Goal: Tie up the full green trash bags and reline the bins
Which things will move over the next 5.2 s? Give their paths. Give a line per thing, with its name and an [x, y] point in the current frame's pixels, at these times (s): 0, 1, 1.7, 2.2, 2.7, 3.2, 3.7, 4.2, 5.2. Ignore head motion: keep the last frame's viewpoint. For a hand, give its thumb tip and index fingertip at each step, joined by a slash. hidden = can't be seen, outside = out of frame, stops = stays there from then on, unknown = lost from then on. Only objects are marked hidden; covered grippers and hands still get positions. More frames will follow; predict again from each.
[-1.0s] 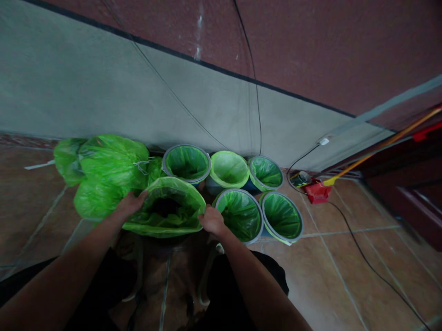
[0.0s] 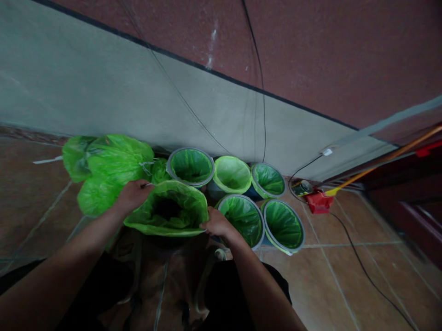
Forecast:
full green trash bag with white drawstring: [168, 210] [172, 229] [175, 232] [178, 227] [172, 227] [172, 228] [175, 235] [173, 228] [173, 235]
left hand: [155, 186]/[153, 192] [194, 199]/[201, 198] [190, 205]/[188, 213] [178, 192]/[180, 197] [180, 194]/[181, 199] [184, 200]/[184, 207] [192, 219]/[188, 225] [188, 204]/[185, 214] [187, 218]/[190, 218]
right hand: [201, 227]/[200, 215] [178, 206]/[180, 213] [203, 189]/[200, 193] [208, 218]/[210, 217] [195, 211]/[198, 225] [191, 203]/[188, 213] [193, 197]/[189, 199] [189, 211]/[188, 219] [181, 216]/[181, 215]

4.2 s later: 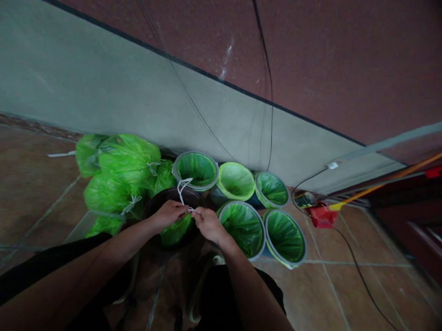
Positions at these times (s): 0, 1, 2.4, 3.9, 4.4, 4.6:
left hand: [192, 207]/[189, 217] [190, 221]/[193, 221] [188, 216]/[187, 220] [191, 204]/[188, 214] [193, 212]/[193, 216] [190, 209]/[190, 212]
right hand: [192, 214]/[191, 222] [184, 218]/[184, 218] [193, 214]/[194, 222] [191, 210]/[190, 211] [196, 201]/[190, 199] [188, 213]/[184, 210]

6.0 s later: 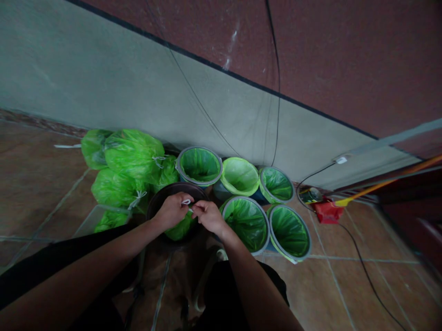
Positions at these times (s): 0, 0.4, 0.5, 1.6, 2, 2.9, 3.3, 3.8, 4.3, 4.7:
full green trash bag with white drawstring: [180, 228] [182, 229] [181, 229] [180, 230] [180, 229] [184, 222] [185, 221] [179, 217] [181, 214] [184, 216]
left hand: [184, 206]/[194, 202] [191, 206]/[195, 200] [191, 206]/[194, 205] [191, 210]/[193, 212] [190, 208]/[192, 210] [179, 209]/[180, 212] [180, 224]/[186, 212] [172, 201]/[178, 198] unknown
right hand: [193, 209]/[190, 213] [194, 208]/[189, 211] [194, 208]/[190, 213] [195, 212]/[191, 212] [193, 211]/[189, 211] [202, 213]/[200, 215] [201, 217]/[196, 204] [192, 218]/[191, 223] [190, 217]/[188, 222] [192, 209]/[191, 209]

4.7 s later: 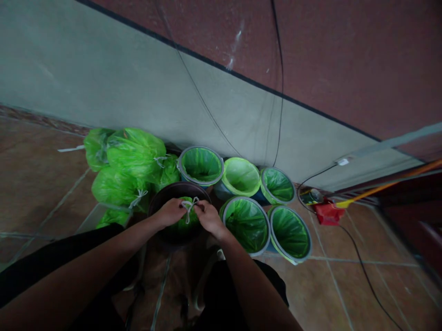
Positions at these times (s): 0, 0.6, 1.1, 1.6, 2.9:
full green trash bag with white drawstring: [185, 215] [183, 219] [183, 221] [183, 225] [182, 218]
left hand: [187, 209]/[188, 214] [187, 210]/[190, 216] [185, 209]/[186, 214] [187, 212]/[188, 217] [183, 224]/[186, 216]
right hand: [193, 208]/[192, 209] [191, 217]/[187, 212] [190, 216]/[189, 213] [193, 219]/[187, 217] [184, 211]/[183, 213]

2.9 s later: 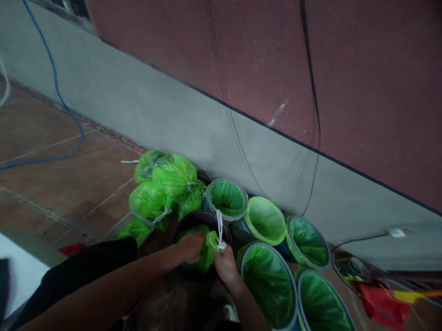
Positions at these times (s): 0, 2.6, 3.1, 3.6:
full green trash bag with white drawstring: [204, 249] [131, 181] [131, 187] [127, 187]
empty green trash bag: [135, 231] [135, 231] [123, 235] [119, 216]
left hand: [203, 256]/[206, 248] [134, 191]/[132, 189] [120, 186]/[113, 191] [130, 183]/[128, 184]
right hand: [209, 243]/[206, 244] [137, 185]/[140, 176] [132, 211]/[128, 213] [129, 202]/[127, 204]

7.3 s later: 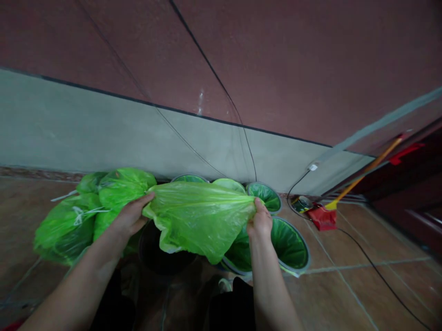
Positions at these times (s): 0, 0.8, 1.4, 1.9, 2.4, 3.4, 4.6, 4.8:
empty green trash bag: [200, 217] [200, 218] [202, 217] [200, 222] [198, 222] [194, 231] [211, 240] [211, 238]
left hand: [160, 200]/[162, 197] [151, 196]/[148, 198] [151, 198]/[150, 186] [149, 198]/[145, 193] [140, 195]/[138, 191] [177, 202]/[176, 203] [159, 211]/[165, 208] [151, 206]/[156, 205]
right hand: [256, 198]/[255, 202] [258, 200]/[259, 204] [259, 201]/[259, 203] [260, 199]/[259, 204] [258, 197]/[257, 203] [206, 209]/[205, 197] [275, 201]/[273, 203] [280, 203]/[277, 205]

